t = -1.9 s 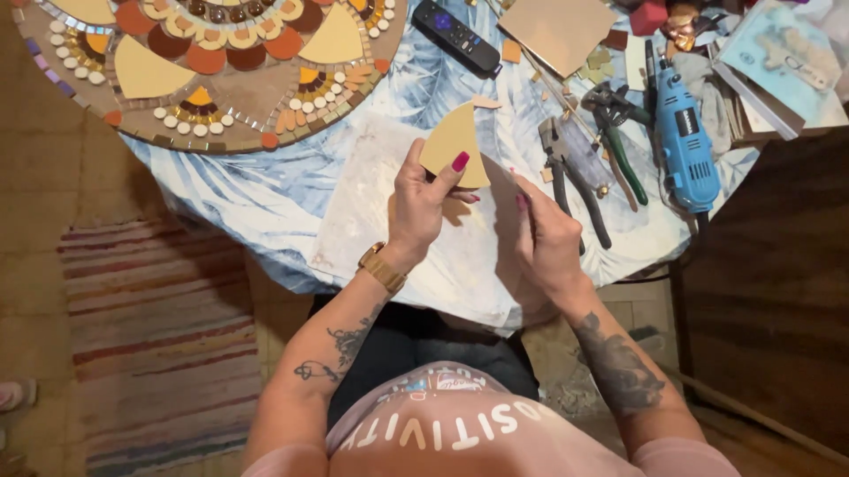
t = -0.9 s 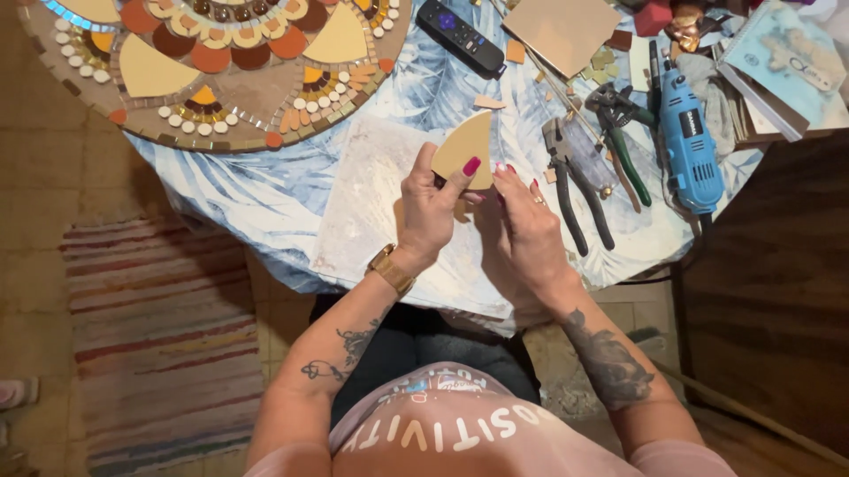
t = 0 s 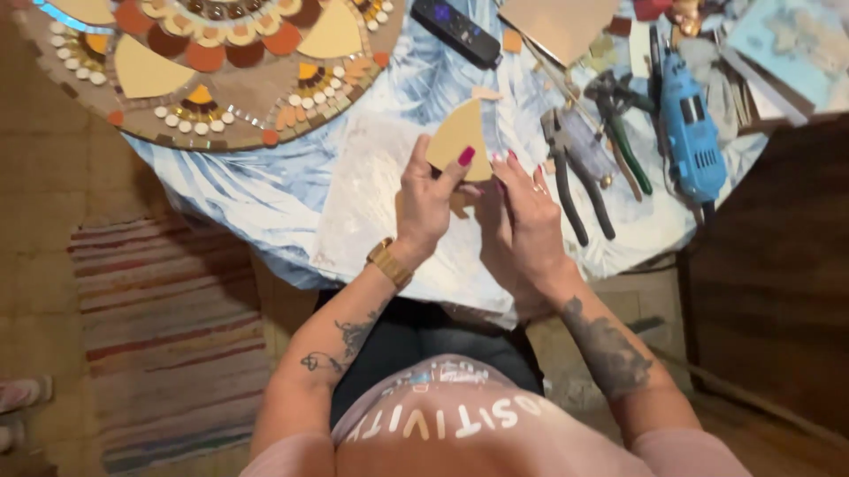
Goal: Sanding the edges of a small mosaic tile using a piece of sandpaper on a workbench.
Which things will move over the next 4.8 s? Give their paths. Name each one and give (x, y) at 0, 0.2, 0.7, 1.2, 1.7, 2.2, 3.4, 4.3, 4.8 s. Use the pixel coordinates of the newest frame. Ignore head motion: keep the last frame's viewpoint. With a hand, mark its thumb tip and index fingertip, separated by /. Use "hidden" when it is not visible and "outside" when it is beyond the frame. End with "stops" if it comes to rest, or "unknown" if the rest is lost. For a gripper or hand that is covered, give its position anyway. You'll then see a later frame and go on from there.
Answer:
right hand: (493, 194)/(488, 164) (495, 200)/(490, 170) (498, 189)/(488, 171) (484, 199)/(481, 175) (492, 195)/(487, 175) (507, 191)/(504, 173) (492, 178)/(483, 157) (500, 180)/(493, 163) (490, 180)/(482, 160)

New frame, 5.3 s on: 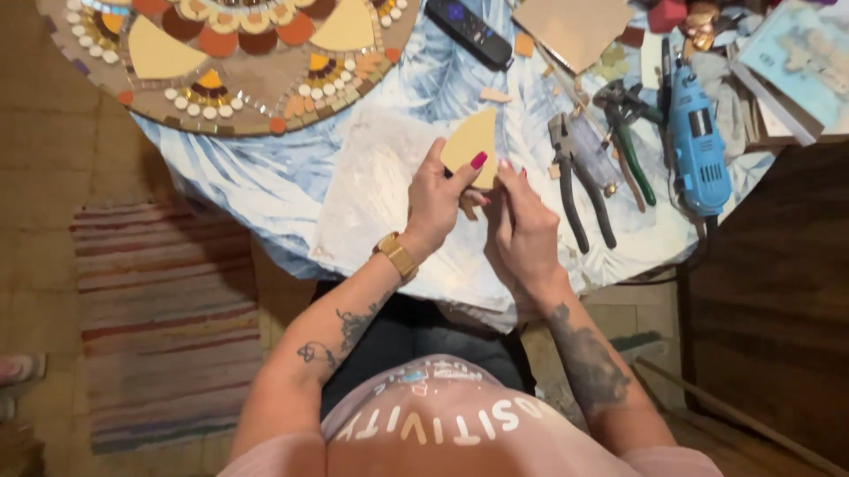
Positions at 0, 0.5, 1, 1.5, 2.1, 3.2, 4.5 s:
yellow petal-shaped mosaic tile: (471, 148) (473, 147) (485, 157) (491, 171) (465, 143) stops
small gray piece of sandpaper: (497, 196) (498, 196) (504, 189) (519, 169) (524, 171) (489, 194) (503, 178)
left hand: (479, 157)/(463, 160) (482, 157)/(467, 161) (496, 170)/(480, 175) (500, 180)/(485, 186) (471, 152)/(461, 155) (462, 152)/(450, 154) (469, 152)/(457, 150)
right hand: (501, 191)/(493, 168) (503, 198)/(497, 174) (507, 183)/(499, 162) (519, 168)/(510, 187) (525, 180)/(511, 177) (494, 191)/(486, 169) (511, 182)/(509, 161)

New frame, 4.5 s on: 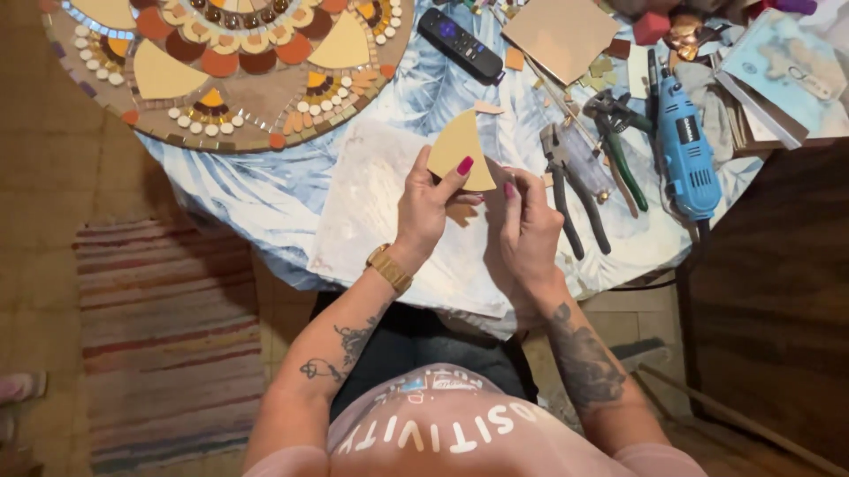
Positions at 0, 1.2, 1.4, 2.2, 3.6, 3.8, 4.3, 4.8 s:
yellow petal-shaped mosaic tile: (460, 152) (597, 269) (569, 274) (601, 317) (554, 299) (555, 305) stops
small gray piece of sandpaper: (500, 186) (513, 310) (520, 318) (517, 317) (533, 305) stops
left hand: (466, 161)/(454, 160) (508, 335)/(521, 294) (511, 351)/(525, 300) (507, 342)/(525, 290) (523, 300)/(538, 288) (526, 298)/(536, 287) (531, 301)/(536, 289) (531, 303)/(534, 287)
right hand: (508, 189)/(505, 169) (610, 270)/(626, 271) (582, 271)/(595, 272) (599, 301)/(605, 285) (547, 302)/(560, 288) (551, 311)/(561, 297) stops

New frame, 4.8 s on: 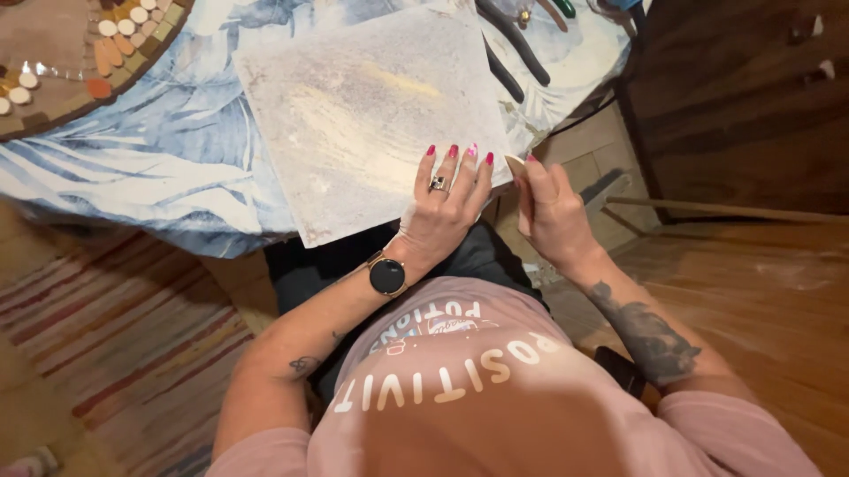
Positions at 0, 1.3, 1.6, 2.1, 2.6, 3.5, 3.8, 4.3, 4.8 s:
yellow petal-shaped mosaic tile: (517, 172) (519, 171) (522, 177) (529, 173) (540, 187) (521, 174) (518, 176) (519, 172) (516, 167)
right hand: (516, 179)/(518, 163) (517, 181)/(521, 159) (521, 183)/(523, 163) (527, 182)/(528, 162) (536, 176)/(542, 155) (520, 182)/(521, 159) (520, 183)/(518, 162) (522, 179)/(520, 155) (517, 174)/(519, 151)

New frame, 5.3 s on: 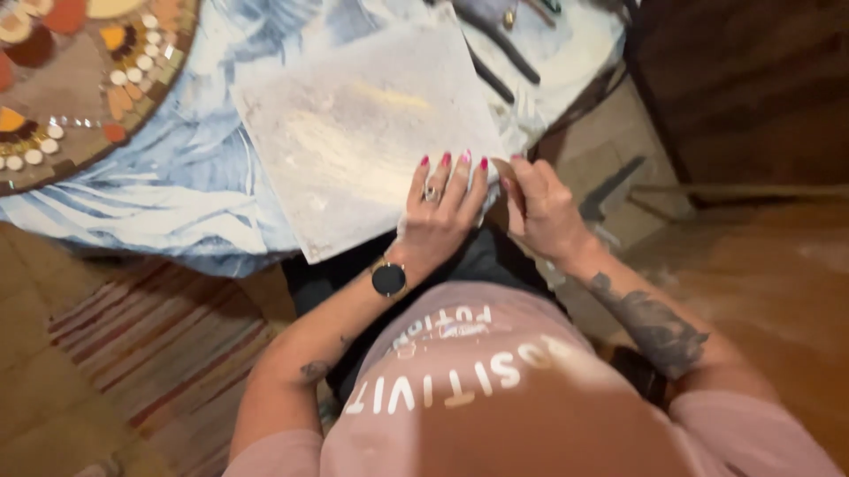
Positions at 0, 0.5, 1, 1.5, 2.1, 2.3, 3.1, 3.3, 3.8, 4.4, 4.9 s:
yellow petal-shaped mosaic tile: (504, 174) (504, 180) (505, 177) (506, 178) (499, 168) (504, 170) (535, 189) (513, 175) (508, 175) (538, 180) (513, 139)
left hand: (482, 181)/(482, 164) (483, 183)/(482, 164) (485, 182)/(482, 164) (484, 181)/(484, 164) (484, 181)/(485, 163) (485, 179)/(485, 159) (483, 186)/(482, 165) (482, 186)/(482, 167) (484, 183)/(481, 165) (479, 192)/(480, 170) (453, 154)/(439, 106)
right hand: (506, 181)/(504, 163) (507, 188)/(508, 171) (507, 186)/(509, 167) (508, 183)/(508, 167) (504, 178)/(505, 161) (507, 179)/(506, 161) (530, 183)/(533, 156) (516, 178)/(519, 161) (513, 187)/(508, 162) (523, 183)/(534, 149) (511, 129)/(507, 96)

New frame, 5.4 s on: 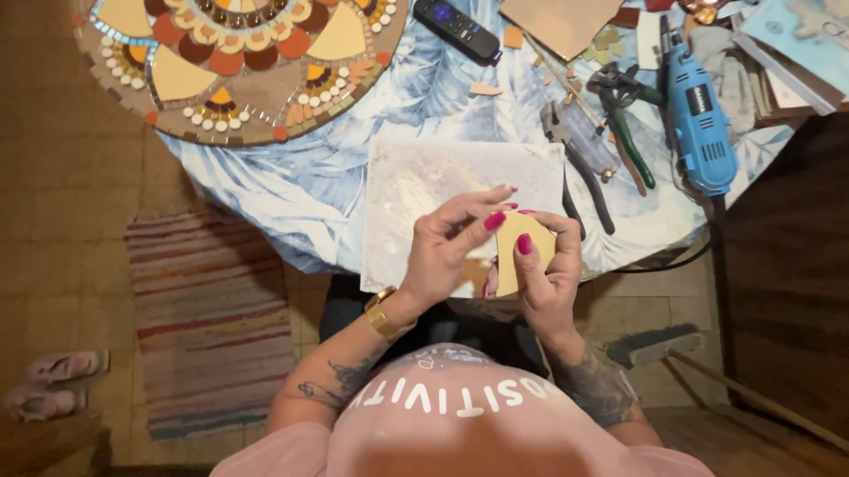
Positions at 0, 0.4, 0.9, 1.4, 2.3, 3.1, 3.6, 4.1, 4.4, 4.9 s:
yellow petal-shaped mosaic tile: (523, 248) (501, 247) (459, 220) (468, 210) (450, 213) (440, 218) (460, 247) (443, 254) (440, 257) (483, 208)
left hand: (498, 219)/(501, 216) (452, 189)/(482, 179) (454, 244)/(467, 201) (452, 232)/(449, 200) (396, 191)/(439, 191) (406, 237)/(429, 159) (467, 242)/(476, 173) (426, 211)/(483, 183) (421, 244)/(473, 167) (444, 209)/(467, 191)
right hand: (514, 238)/(523, 214) (504, 232)/(501, 214) (480, 225)/(500, 198) (529, 181)/(526, 185) (473, 194)/(494, 191) (462, 214)/(486, 188) (418, 278)/(434, 172) (427, 226)/(413, 191) (492, 168)/(529, 117) (524, 182)/(515, 175)

